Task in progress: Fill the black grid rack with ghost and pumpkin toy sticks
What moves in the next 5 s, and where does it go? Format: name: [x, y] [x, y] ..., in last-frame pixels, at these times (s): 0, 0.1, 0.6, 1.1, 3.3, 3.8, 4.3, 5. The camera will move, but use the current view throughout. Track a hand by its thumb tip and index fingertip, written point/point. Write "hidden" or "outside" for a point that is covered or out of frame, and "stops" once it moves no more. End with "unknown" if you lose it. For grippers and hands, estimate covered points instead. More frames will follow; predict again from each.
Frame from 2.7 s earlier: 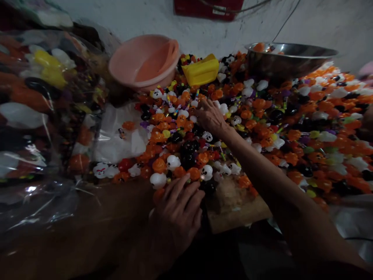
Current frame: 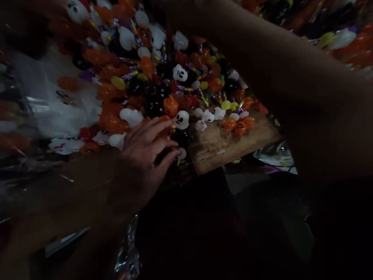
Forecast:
white ghost toy stick: hidden [167, 6] [210, 153] [202, 148] [196, 133] stops
black toy stick with red collar: hidden hidden hidden hidden hidden hidden [244, 53] [190, 165]
left hand: [175, 147]/[177, 146] [177, 148]/[178, 146] [179, 150]/[178, 146] [178, 147]/[178, 147] [157, 174]/[158, 172] [163, 168]/[160, 164] [164, 164]/[159, 159] [168, 172]/[167, 171]

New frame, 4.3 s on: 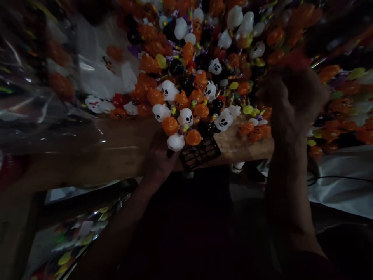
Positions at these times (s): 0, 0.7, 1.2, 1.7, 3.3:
black toy stick with red collar: [294, 58] [196, 157] [192, 156] [199, 163] [192, 157]
left hand: [179, 146]/[175, 141] [181, 154]/[180, 153] [180, 154]/[180, 153] [180, 156]/[185, 152] [180, 161]/[179, 156]
right hand: [265, 82]/[257, 83] [185, 157]/[187, 159] [184, 156]/[184, 160] [189, 160]/[187, 157] [223, 148]/[216, 150]

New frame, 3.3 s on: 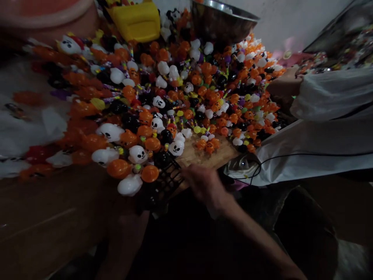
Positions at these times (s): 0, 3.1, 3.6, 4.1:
orange pumpkin stick with green collar: hidden [134, 238] outside outside
orange pumpkin stick with red collar: hidden [163, 83] [70, 80] outside
left hand: [144, 199]/[143, 193] [143, 216]/[142, 200] [76, 146]/[91, 142] [2, 118]/[4, 134]
right hand: [181, 171]/[176, 174] [175, 97]/[176, 100] [126, 110]/[125, 109] [130, 57]/[124, 62]

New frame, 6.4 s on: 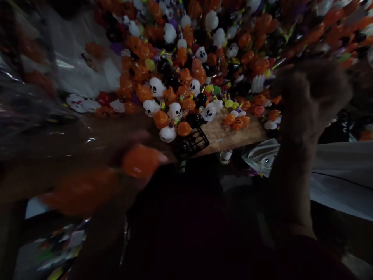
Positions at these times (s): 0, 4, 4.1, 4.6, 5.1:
orange pumpkin stick with green collar: [83, 191] hidden [199, 177] [217, 156] [211, 133]
orange pumpkin stick with red collar: [142, 161] [193, 141] stops
black toy stick with white collar: [251, 86] [222, 122] [222, 121] [229, 125] [229, 125]
right hand: [291, 67]/[281, 75] [225, 137]/[225, 133] [222, 136]/[222, 131] [206, 173]/[203, 171] [200, 139]/[197, 140]

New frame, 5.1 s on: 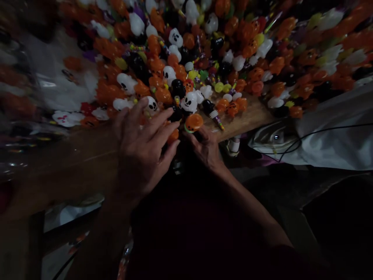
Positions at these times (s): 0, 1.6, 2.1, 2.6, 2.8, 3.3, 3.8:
orange pumpkin stick with green collar: [194, 123] [185, 119] stops
black toy stick with white collar: [209, 108] [214, 110] [218, 122] [208, 114] [200, 120] [200, 116] [200, 111]
left hand: [176, 142]/[182, 123] [183, 130]/[189, 115] [185, 127]/[189, 116] [182, 134]/[197, 106] [184, 134]/[197, 106] [207, 126]/[214, 98] [162, 167]/[163, 162]
right hand: [185, 132]/[185, 134] [217, 126]/[219, 124] [209, 130]/[207, 130] [197, 126]/[195, 129] [196, 131]/[197, 135] unknown

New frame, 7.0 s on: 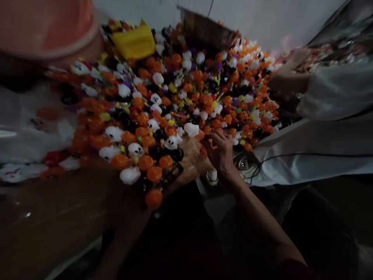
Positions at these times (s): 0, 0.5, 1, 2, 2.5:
orange pumpkin toy stick: [154, 198] [150, 190] [149, 198] hidden hidden
white ghost toy stick: [191, 130] [194, 170] [175, 176] [168, 182] hidden
left hand: [154, 194]/[151, 185] [155, 195]/[151, 190] [154, 195]/[149, 191] [173, 177]/[174, 173] [166, 184]/[171, 176]
right hand: [202, 138]/[202, 138] [193, 171]/[189, 169] [168, 183]/[168, 188] [166, 191]/[163, 191] [221, 97]/[216, 99]

